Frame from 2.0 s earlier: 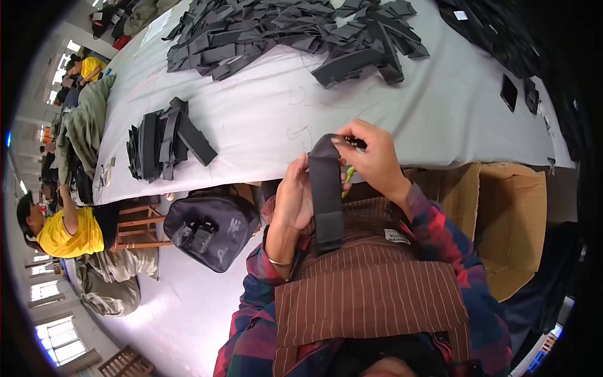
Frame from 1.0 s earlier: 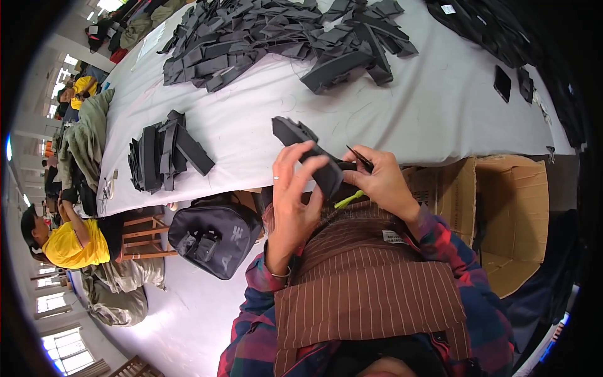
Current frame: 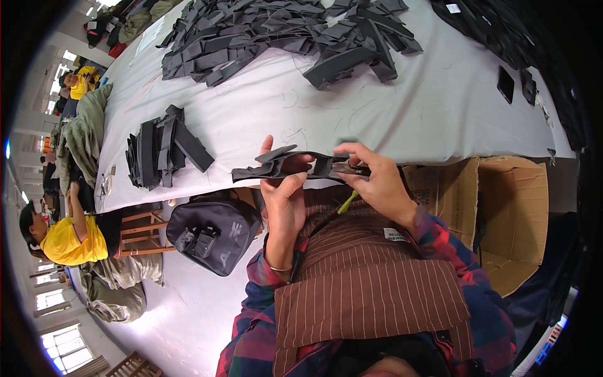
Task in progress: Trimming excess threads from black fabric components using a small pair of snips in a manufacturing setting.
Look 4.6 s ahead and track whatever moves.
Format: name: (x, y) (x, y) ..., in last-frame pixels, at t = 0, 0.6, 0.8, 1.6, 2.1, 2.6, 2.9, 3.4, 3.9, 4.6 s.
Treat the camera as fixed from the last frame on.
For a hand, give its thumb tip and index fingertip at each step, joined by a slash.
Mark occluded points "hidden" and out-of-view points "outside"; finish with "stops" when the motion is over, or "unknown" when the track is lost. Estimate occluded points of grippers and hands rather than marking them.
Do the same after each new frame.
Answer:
thread snips with green ribbon: (352, 171) (346, 169) (345, 168) (336, 163) (330, 160) (344, 150) (328, 147) (351, 191) (349, 176) (339, 179)
black fabric strap with gray loops: (297, 166) (286, 169) (289, 169) (295, 173) (292, 160) (320, 180) (333, 193) (337, 204) (328, 190) (331, 184)
left hand: (302, 177)/(270, 138) (314, 178)/(263, 139) (318, 179)/(268, 139) (321, 182)/(278, 143) (304, 164)/(265, 135) (317, 173)/(298, 139) (330, 182)/(314, 144) (333, 186)/(331, 164) (325, 181)/(303, 153) (332, 192)/(312, 145)
right hand: (346, 175)/(341, 158) (346, 169)/(345, 159) (346, 169)/(346, 162) (332, 172)/(328, 159) (340, 164)/(338, 159) (343, 154)/(339, 142) (333, 149)/(329, 138) (350, 189)/(339, 176) (343, 195)/(335, 169) (342, 181)/(339, 169)

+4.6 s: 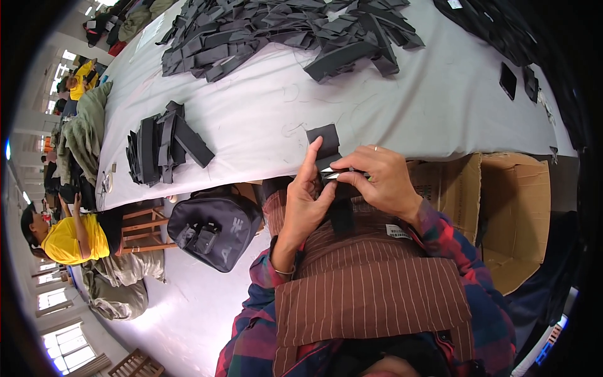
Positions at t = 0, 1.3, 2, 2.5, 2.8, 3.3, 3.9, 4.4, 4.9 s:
thread snips with green ribbon: (341, 173) (359, 165) (352, 157) (352, 184) (349, 181) (344, 156) (346, 161) (346, 159) (340, 166)
black fabric strap with gray loops: (333, 179) (322, 182) (336, 183) (327, 180) (327, 184) (335, 185) (336, 189) stops
left hand: (334, 187)/(313, 139) (318, 185)/(309, 144) (333, 194)/(311, 140) (319, 166)/(325, 166) (315, 167)/(324, 165) (325, 170)/(331, 172) (328, 173)/(335, 176) stops
right hand: (344, 175)/(341, 164) (355, 169)/(355, 163) (339, 160)/(344, 147) (352, 175)/(341, 173) (345, 180)/(337, 174) (353, 160)/(345, 148) (355, 163)/(347, 153) (355, 163)/(347, 153) (356, 162)/(347, 158)

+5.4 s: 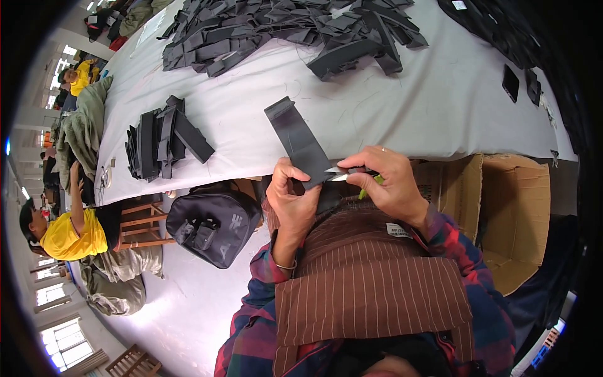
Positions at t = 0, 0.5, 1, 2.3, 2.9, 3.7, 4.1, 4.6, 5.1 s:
thread snips with green ribbon: (347, 172) (347, 171) (342, 170) (349, 167) (357, 162) (347, 172) (361, 165) (349, 185) (350, 160)
black fabric strap with gray loops: (304, 151) (295, 151) (291, 156) (290, 153) (296, 152) (321, 156) (325, 152) (322, 163) (319, 163)
left hand: (323, 175)/(305, 177) (321, 169)/(302, 176) (318, 170)/(301, 178) (317, 167)/(300, 178) (321, 169)/(304, 178) (323, 175)/(307, 177) (332, 178)/(316, 174) (316, 179)/(321, 170) (320, 177)/(319, 165)
right hand: (352, 176)/(346, 164) (346, 178)/(349, 164) (343, 173)/(347, 162) (347, 168)/(348, 157) (356, 163)/(355, 150) (342, 174)/(337, 166) (344, 169)/(343, 156) (340, 185)/(333, 176) (352, 164)/(351, 150)

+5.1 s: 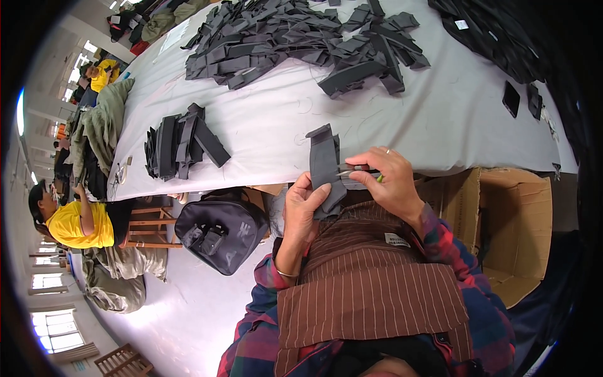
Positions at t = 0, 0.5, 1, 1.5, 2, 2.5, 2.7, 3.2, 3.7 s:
thread snips with green ribbon: (353, 169) (347, 179) (353, 165) (351, 157) (356, 154) (373, 138) (356, 158) (348, 162) hidden
black fabric strap with gray loops: (325, 172) (331, 175) (326, 161) (327, 150) (337, 161) (324, 153) (327, 152) (325, 151) (322, 148)
left hand: (326, 184)/(325, 174) (336, 194)/(335, 185) (335, 191)/(333, 185) (336, 191)/(337, 175) (345, 168)/(329, 146) (328, 150)/(319, 139) (330, 154)/(325, 137) stops
right hand: (354, 173)/(354, 160) (347, 184)/(347, 173) (345, 172)/(345, 162) (337, 163)/(339, 143) (344, 159)/(342, 137) (371, 142)/(373, 132) (358, 161)/(361, 155) (354, 163)/(358, 161) (341, 163)/(343, 157)

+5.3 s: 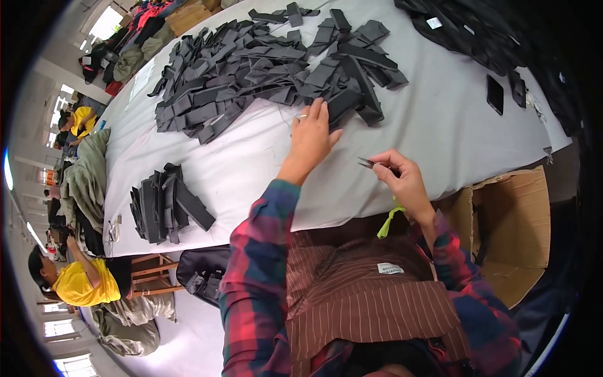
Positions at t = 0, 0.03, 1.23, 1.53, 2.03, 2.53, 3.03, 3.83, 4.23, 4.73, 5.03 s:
thread snips with green ribbon: (371, 165) (374, 165) (370, 164) (369, 164) (348, 150) (362, 158) (353, 166) (369, 151) (370, 139) (369, 141) (365, 146)
black fabric strap with gray loops: (337, 106) (341, 108) (326, 181) (320, 190) (315, 185) (331, 198) (335, 197) (337, 189) (323, 172) stops
gray looped fabric strip: hidden hidden (330, 143) (328, 147) (315, 148) stops
black fabric strap with curled end: hidden hidden (352, 171) (341, 174) (352, 133) (352, 133) (352, 133) (352, 133) (346, 161) (355, 163) (355, 163)
left hand: (330, 129)/(321, 105) (336, 128)/(325, 102) (317, 201)/(303, 179) (306, 202)/(307, 186) (315, 199)/(302, 179) (316, 217)/(316, 187) (315, 220)/(324, 187) (335, 211)/(330, 182) (313, 173)/(317, 153) (319, 176)/(315, 160) (322, 179)/(314, 161)
right hand: (378, 169)/(374, 163) (379, 170)/(375, 164) (359, 156)/(362, 148) (366, 168)/(368, 158) (353, 155)/(352, 143) (363, 162)/(362, 153) (350, 165)/(355, 169) (354, 153)/(353, 143) (363, 141)/(359, 131) (370, 147)/(370, 132) (363, 150)/(365, 140)

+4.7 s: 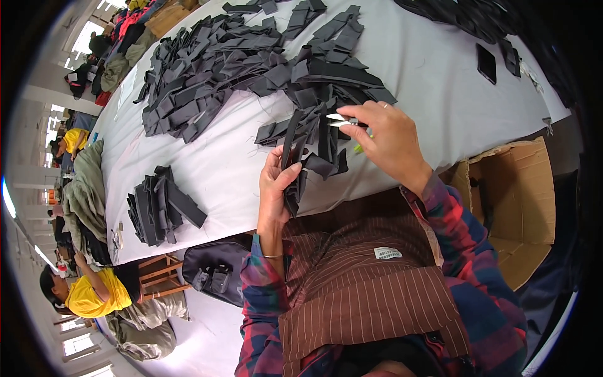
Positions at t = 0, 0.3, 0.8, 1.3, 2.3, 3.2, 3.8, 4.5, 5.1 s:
thread snips with green ribbon: (345, 121) (342, 126) (344, 132) (312, 133) hidden (350, 170) (337, 213) (351, 199) (340, 180)
black fabric strap with gray loops: (294, 158) (296, 158) (283, 164) (305, 185) (330, 193) (315, 206) (303, 206) (324, 230) (300, 174)
left hand: (297, 164)/(293, 147) (300, 166)/(292, 148) (281, 171)/(290, 162) (309, 189)/(300, 174) (322, 215)/(321, 193) (324, 225)/(309, 200) (300, 219)/(292, 193) (303, 241)/(322, 212) (323, 212)/(306, 180)
right hand: (346, 127)/(345, 111) (340, 130)/(342, 120) (344, 138)/(344, 126) (313, 140)/(313, 132) (335, 148)/(331, 145) (344, 174)/(345, 167) (340, 216)/(334, 206) (342, 217)/(342, 204) (324, 186)/(324, 194)

